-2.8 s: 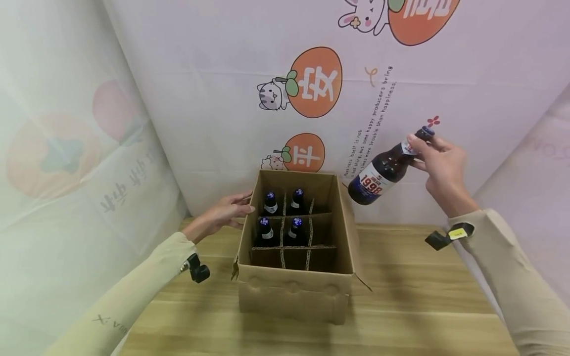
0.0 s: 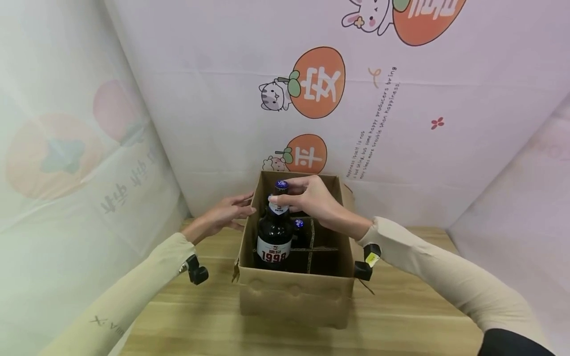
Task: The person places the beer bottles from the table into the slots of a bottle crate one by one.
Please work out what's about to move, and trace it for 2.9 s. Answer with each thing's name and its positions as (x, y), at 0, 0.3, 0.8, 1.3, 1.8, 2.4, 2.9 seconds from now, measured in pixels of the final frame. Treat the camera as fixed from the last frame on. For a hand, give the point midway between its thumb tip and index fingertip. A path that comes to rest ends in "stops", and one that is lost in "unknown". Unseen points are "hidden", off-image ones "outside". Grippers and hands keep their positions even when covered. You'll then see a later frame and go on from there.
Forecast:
brown 1998 beer bottle with blue cap: (275, 235) (271, 244) (270, 254) (267, 264) stops
right hand: (278, 195) (272, 209) (268, 237) (275, 244) (278, 240) (287, 239) unknown

